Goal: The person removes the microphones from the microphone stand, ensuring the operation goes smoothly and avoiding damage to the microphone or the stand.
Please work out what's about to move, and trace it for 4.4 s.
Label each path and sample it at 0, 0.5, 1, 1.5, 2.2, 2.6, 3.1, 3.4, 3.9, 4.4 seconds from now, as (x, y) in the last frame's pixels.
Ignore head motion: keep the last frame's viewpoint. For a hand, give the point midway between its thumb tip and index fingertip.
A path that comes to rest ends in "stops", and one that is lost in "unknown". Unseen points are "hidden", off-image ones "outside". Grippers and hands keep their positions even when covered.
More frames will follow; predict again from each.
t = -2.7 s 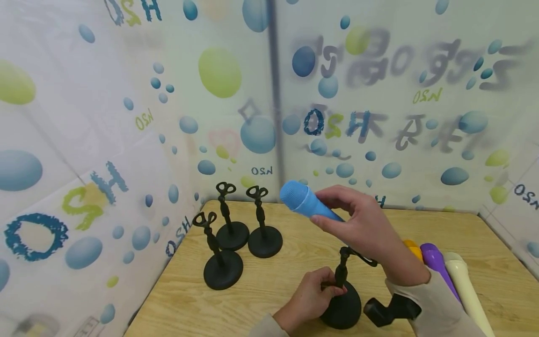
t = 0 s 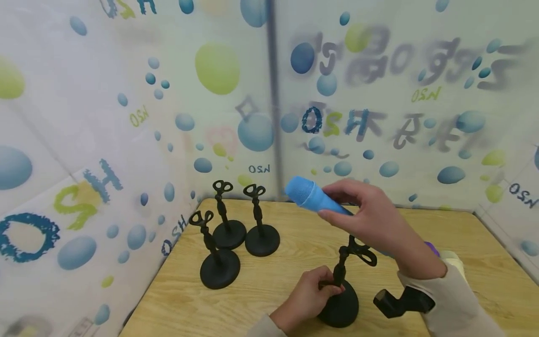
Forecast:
blue toy microphone: (336, 212) (359, 219) (374, 231) (389, 244) (410, 263) (425, 273) (437, 281) (452, 285) (469, 288) (483, 293)
black microphone stand: (339, 283) (339, 283) (337, 284) (336, 285) (335, 286) (334, 287) (331, 287) (330, 288) stops
left hand: (337, 287) (336, 288) (335, 289) (334, 290) (333, 292) (331, 293) (330, 294) (329, 294) stops
right hand: (316, 202) (336, 206) (353, 211) (366, 221) (386, 236) (400, 244) (418, 251) (433, 256) (454, 260) (471, 267)

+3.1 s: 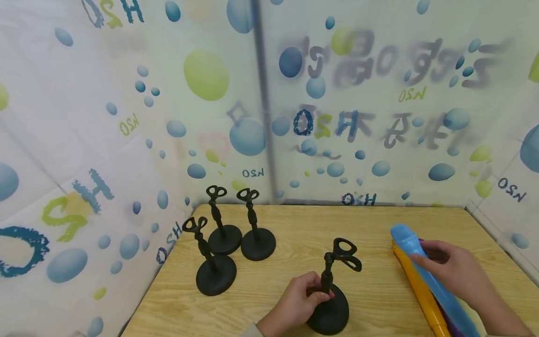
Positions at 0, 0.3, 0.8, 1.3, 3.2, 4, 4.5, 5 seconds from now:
blue toy microphone: (430, 278) (445, 281) (462, 283) (476, 288) hidden (481, 295) stops
right hand: (411, 249) (425, 253) (446, 256) (463, 262) unknown

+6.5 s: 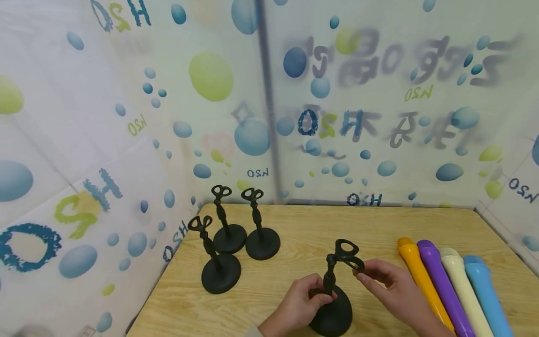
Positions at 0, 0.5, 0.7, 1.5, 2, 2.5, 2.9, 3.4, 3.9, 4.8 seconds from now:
right hand: (352, 272) (335, 274) (332, 275) (322, 278) (322, 278) (322, 277) (325, 274) (326, 275) (319, 276) (327, 275)

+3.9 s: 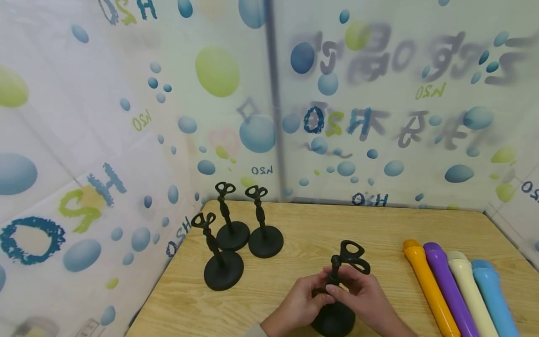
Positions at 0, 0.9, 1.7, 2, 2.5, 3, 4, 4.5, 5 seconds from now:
black microphone stand: (334, 292) (333, 291) (334, 292) (334, 292) (333, 293) (333, 293) (329, 291) (313, 286) (292, 281)
left hand: (334, 289) (332, 296) (332, 296) (332, 297) (332, 297) (332, 297) (329, 295) (312, 291) (293, 286)
right hand: (322, 276) (331, 276) (346, 259) (353, 252) (355, 249) (353, 253) (352, 259) (344, 256) (333, 256)

